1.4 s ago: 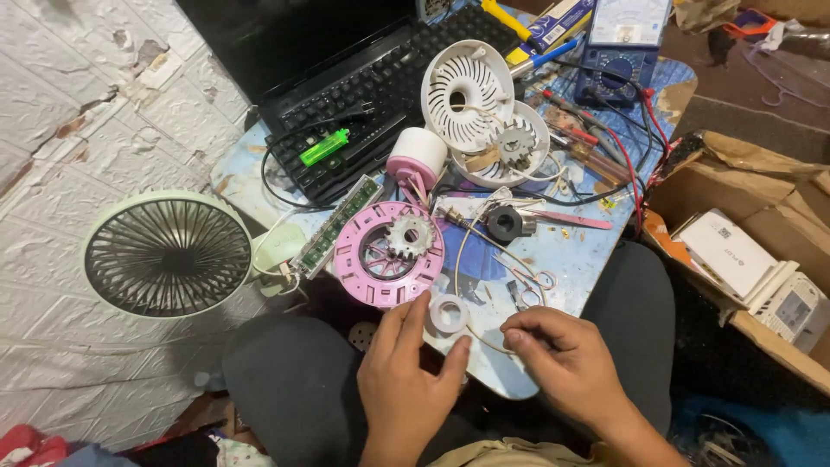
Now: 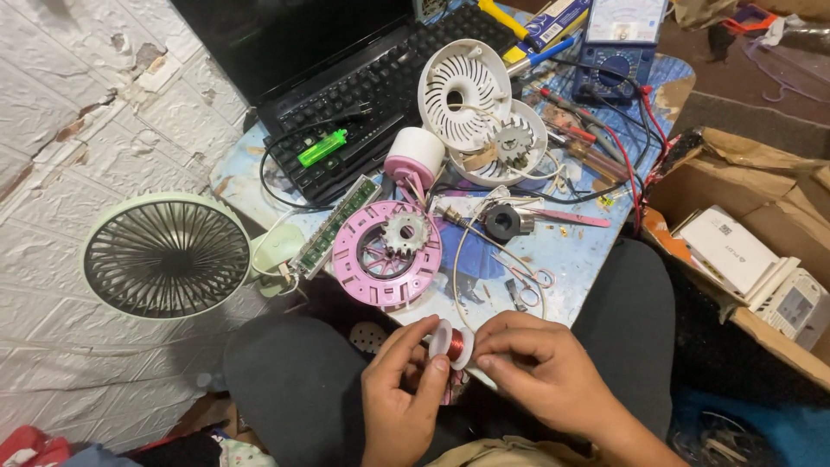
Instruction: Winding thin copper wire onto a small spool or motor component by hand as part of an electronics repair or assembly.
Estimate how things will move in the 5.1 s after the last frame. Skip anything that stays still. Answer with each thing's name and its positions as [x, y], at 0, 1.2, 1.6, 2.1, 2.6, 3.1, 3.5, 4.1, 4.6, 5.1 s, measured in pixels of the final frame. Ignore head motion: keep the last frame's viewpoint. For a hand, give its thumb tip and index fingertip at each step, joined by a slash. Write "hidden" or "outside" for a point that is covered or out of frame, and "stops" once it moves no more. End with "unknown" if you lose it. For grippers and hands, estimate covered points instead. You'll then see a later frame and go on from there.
small white spool of copper wire: [451, 345] [465, 334] hidden hidden hidden hidden hidden hidden hidden hidden
left hand: [440, 356]/[437, 322] [473, 343]/[481, 324] [479, 328]/[490, 327] [477, 299]/[478, 299] [464, 282]/[471, 283] [465, 281]/[470, 277] [472, 284]/[475, 286] [481, 291]/[484, 290] stops
right hand: [479, 354]/[472, 363] [504, 343]/[495, 351] [505, 329]/[496, 337] [524, 270]/[521, 272] [477, 316]/[475, 308] [478, 339]/[479, 334] [487, 352]/[487, 330] [497, 285]/[484, 284] [491, 301]/[485, 310] [485, 303]/[477, 304]

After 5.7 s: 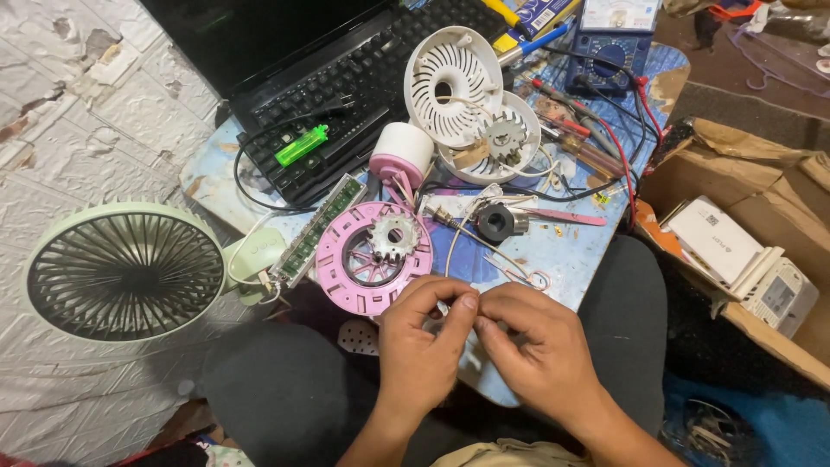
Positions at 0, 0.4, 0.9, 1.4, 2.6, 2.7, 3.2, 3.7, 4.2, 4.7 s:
left hand: [469, 297]/[475, 299] [479, 306]/[484, 310] [478, 296]/[482, 294] [474, 298]/[481, 296] [481, 332]/[488, 338] [482, 334]/[488, 336] [478, 330]/[483, 334] stops
right hand: [481, 315]/[470, 318] [498, 314]/[490, 318] [497, 318]/[486, 320] [485, 322]/[475, 325] [504, 318]/[493, 318] [505, 319]/[494, 319] [499, 319]/[491, 326] [499, 325]/[493, 320] [498, 324]/[496, 328] [499, 322]/[494, 328]

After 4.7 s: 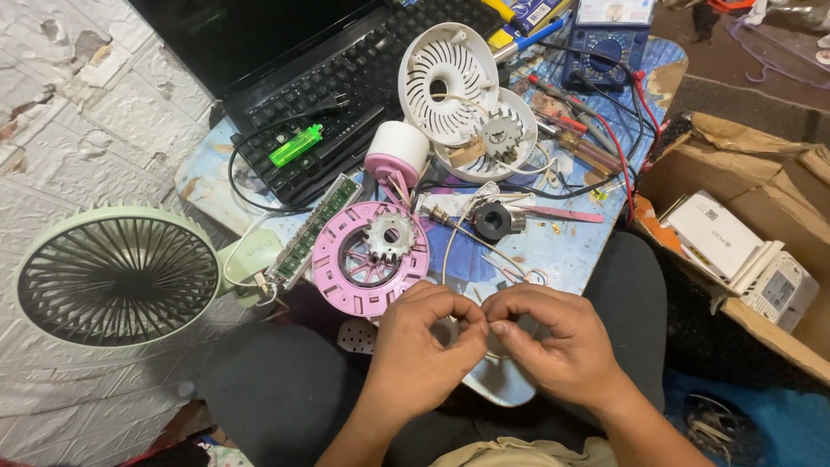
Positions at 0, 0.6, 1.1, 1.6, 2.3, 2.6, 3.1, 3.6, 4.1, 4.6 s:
pinkish metal tweezers: [559, 213] [530, 211] [503, 264] [494, 284] [490, 289] [491, 292] [498, 298] [492, 296] stops
left hand: [476, 330]/[480, 332] [467, 320]/[474, 325] [462, 299]/[469, 305] [466, 298]/[472, 301] [468, 298]/[473, 304] [464, 300]/[470, 305] [464, 305]/[471, 306] [465, 301]/[466, 307] [467, 308]/[472, 311] [470, 306]/[474, 308]
right hand: [497, 321]/[492, 328] [536, 214]/[541, 204] [515, 280]/[510, 263] [500, 289]/[496, 280] [504, 288]/[497, 285] [512, 295]/[500, 286] [524, 318]/[513, 289] [525, 312]/[501, 293] [522, 306]/[506, 288] [523, 304]/[503, 293]

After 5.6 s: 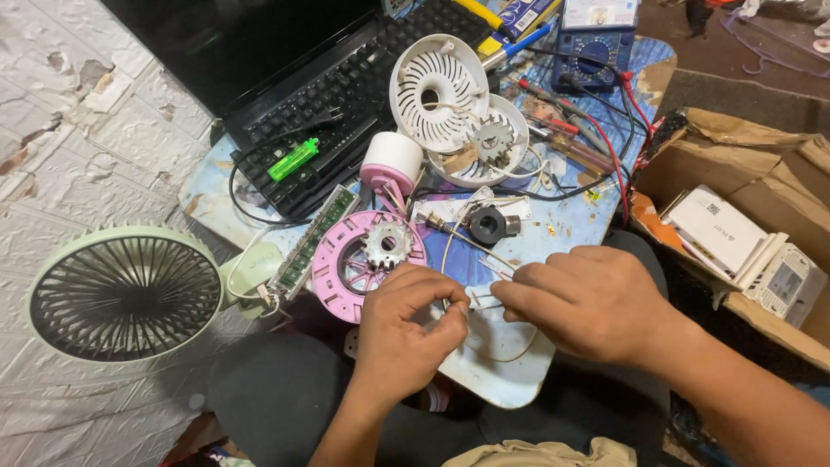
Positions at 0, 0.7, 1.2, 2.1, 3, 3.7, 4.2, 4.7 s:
small white spool of copper wire: hidden [442, 346] [442, 346] [440, 340] [417, 342] [409, 328] [409, 345] [418, 364]
pinkish metal tweezers: [488, 301] [516, 240] [551, 254] stops
left hand: [460, 307]/[463, 313] [454, 292]/[459, 294] [450, 299]/[460, 297] [458, 358]/[429, 313] [419, 368]/[400, 306] [425, 354]/[397, 312] [448, 360]/[382, 317] [452, 370]/[416, 353]
right hand: [506, 312]/[500, 289] [525, 253]/[525, 242] [454, 332]/[456, 285] [494, 297]/[477, 298] [515, 306]/[499, 306] [518, 372]/[498, 372] [527, 356]/[506, 359] [528, 346]/[508, 353]

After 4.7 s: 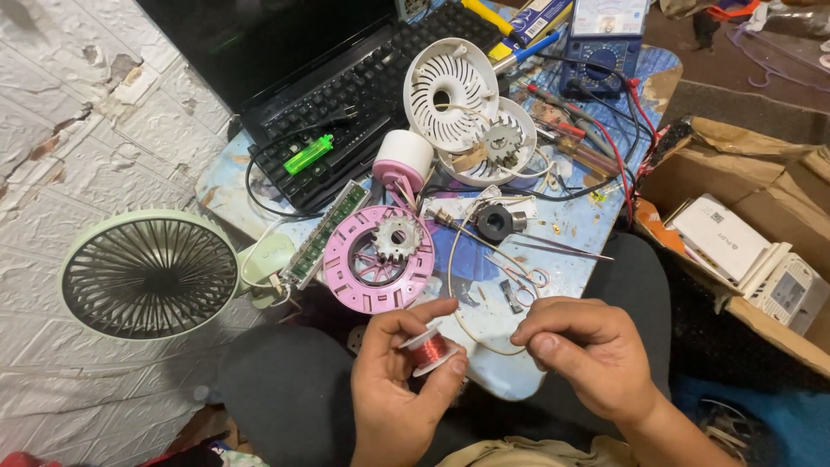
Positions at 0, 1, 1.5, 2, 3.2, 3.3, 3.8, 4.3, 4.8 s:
small white spool of copper wire: [429, 350] [468, 334] [465, 256] [509, 300] [450, 268] [450, 270] [461, 279] [472, 285] [492, 293]
left hand: [461, 357]/[427, 340] [465, 360]/[458, 299] [476, 280]/[456, 229] [508, 326]/[509, 272] [434, 289]/[439, 246] [434, 290]/[437, 249] [475, 311]/[447, 263] [491, 312]/[460, 268] [502, 324]/[473, 264]
right hand: [537, 335]/[516, 343] [521, 287]/[504, 293] [502, 312]/[489, 314] [525, 289]/[513, 273] [546, 276]/[532, 276] [542, 279]/[528, 277] [542, 284]/[523, 288] [532, 299]/[525, 294] [533, 303]/[525, 290]

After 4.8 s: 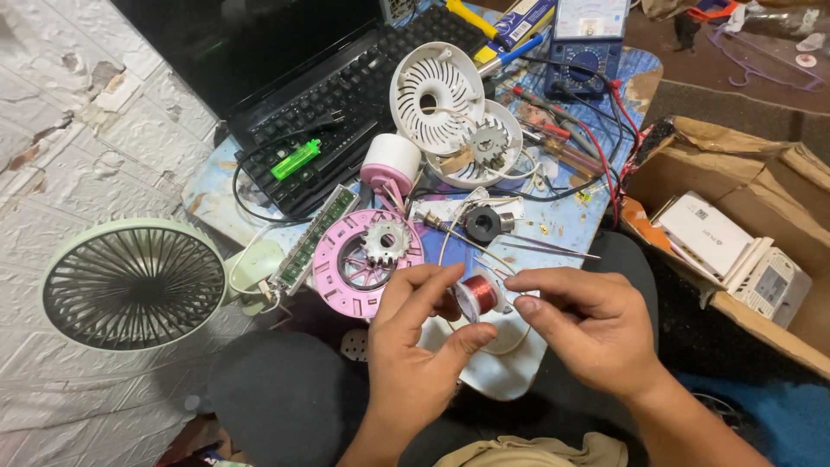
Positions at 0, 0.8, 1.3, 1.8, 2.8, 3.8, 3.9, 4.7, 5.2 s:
small white spool of copper wire: [479, 294] [488, 321] [486, 331] [489, 327] [487, 320] [483, 310] [480, 302] [469, 297] [476, 317]
left hand: [490, 325]/[461, 266] [484, 334]/[477, 281] [484, 332]/[475, 288] [479, 329]/[486, 288] [475, 333]/[483, 285] [484, 328]/[482, 284] [479, 324]/[477, 281] [469, 321]/[457, 277] [478, 342]/[473, 303]
right hand: [520, 303]/[512, 290] [509, 309]/[500, 305] [513, 328]/[499, 326] [519, 311]/[525, 318] [543, 290]/[532, 269] [499, 312]/[489, 305] [507, 311]/[499, 318] [517, 321]/[515, 339] [536, 297]/[532, 316]

